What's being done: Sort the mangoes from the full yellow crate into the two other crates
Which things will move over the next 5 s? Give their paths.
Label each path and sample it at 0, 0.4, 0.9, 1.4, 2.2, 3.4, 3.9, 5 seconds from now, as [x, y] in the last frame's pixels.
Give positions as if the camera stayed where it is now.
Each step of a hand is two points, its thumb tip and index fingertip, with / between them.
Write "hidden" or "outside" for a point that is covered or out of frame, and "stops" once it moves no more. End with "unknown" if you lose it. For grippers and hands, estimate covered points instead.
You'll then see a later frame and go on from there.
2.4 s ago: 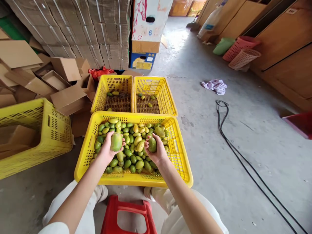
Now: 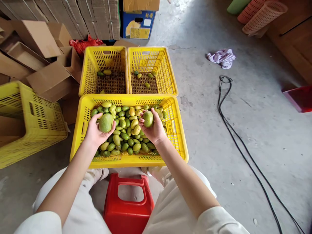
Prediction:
large green mango: [106, 123] [108, 121] [110, 121] [110, 119] [111, 117] [112, 117] [111, 118] [114, 120]
left hand: [103, 114]/[107, 115] [104, 116]/[108, 113] [107, 116]/[109, 112] [108, 114]/[109, 110] [109, 111]/[110, 112] [111, 110]/[111, 113] [110, 111]/[111, 112] [113, 109]/[117, 113]

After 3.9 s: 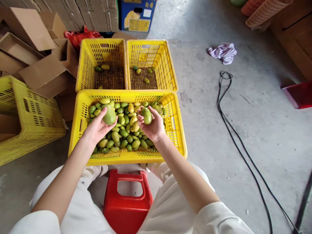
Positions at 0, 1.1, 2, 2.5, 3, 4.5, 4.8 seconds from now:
left hand: [108, 107]/[109, 108] [112, 105]/[115, 110] [114, 112]/[112, 107] [103, 100]/[115, 110] [109, 108]/[111, 111] [110, 107]/[113, 110] [107, 106]/[115, 109]

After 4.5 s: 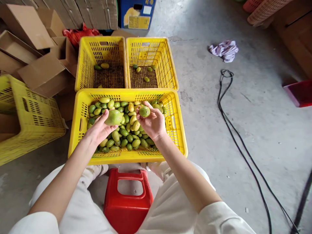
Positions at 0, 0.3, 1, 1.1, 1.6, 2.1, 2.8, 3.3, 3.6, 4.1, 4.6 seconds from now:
large green mango: [114, 118] [111, 116] [107, 117] [107, 117] [109, 118] [112, 119] [110, 118] [108, 120] [108, 121] [109, 121] [112, 122]
small green mango: [144, 111] [147, 115] [146, 112] [145, 112] [143, 114] [141, 114] [141, 114] [141, 113] [141, 117] [139, 117] [139, 116]
left hand: [110, 106]/[112, 109] [106, 105]/[115, 108] [105, 105]/[113, 109] [105, 106]/[113, 109] [111, 105]/[115, 110] [117, 114]/[111, 112] [113, 109]/[115, 109] [107, 106]/[115, 111] [107, 109]/[118, 109] [110, 107]/[112, 111] [109, 108]/[119, 112]
right hand: [147, 108]/[146, 103] [146, 107]/[146, 104] [145, 103]/[140, 107] [143, 104]/[139, 105] [143, 98]/[139, 105] [138, 101]/[138, 109] [138, 104]/[138, 105] [142, 101]/[138, 107] [141, 103]/[136, 109] [132, 110]/[134, 110] [136, 104]/[135, 110]

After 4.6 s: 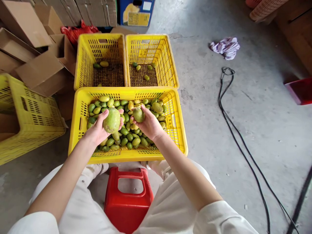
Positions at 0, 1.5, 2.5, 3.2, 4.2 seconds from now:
large green mango: [112, 121] [106, 119] stops
small green mango: [138, 114] [141, 116] [136, 117] [142, 119] [143, 119]
left hand: [108, 107]/[118, 111] [103, 106]/[112, 111] [106, 107]/[104, 108] [106, 110]/[104, 108] [106, 108]/[111, 108]
right hand: [136, 103]/[135, 109] [140, 98]/[136, 110] [132, 107]/[136, 109] [135, 109]/[139, 109] [138, 105]/[138, 110]

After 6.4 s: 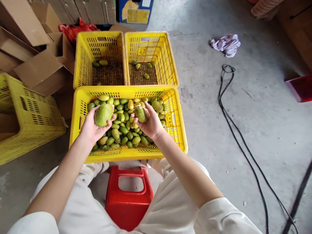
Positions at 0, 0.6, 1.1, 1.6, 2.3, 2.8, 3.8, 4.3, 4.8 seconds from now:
large green mango: [103, 115] [109, 117] [108, 122] [106, 121] [106, 120] [107, 120] [112, 116] [111, 115] [110, 115]
left hand: [102, 107]/[109, 103] [115, 109]/[112, 111] [109, 109]/[114, 113] [108, 107]/[112, 111] [108, 107]/[111, 111] [107, 114]/[115, 111] [111, 109]/[112, 105] [107, 104]/[114, 106] [109, 103]/[115, 108]

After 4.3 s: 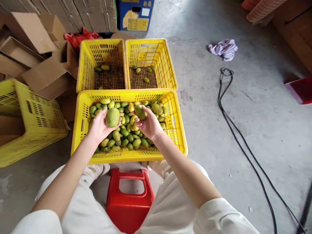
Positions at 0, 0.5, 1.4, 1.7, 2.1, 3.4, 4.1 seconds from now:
left hand: [108, 107]/[115, 109] [110, 106]/[116, 111] [115, 113]/[115, 108] [112, 108]/[117, 112] stops

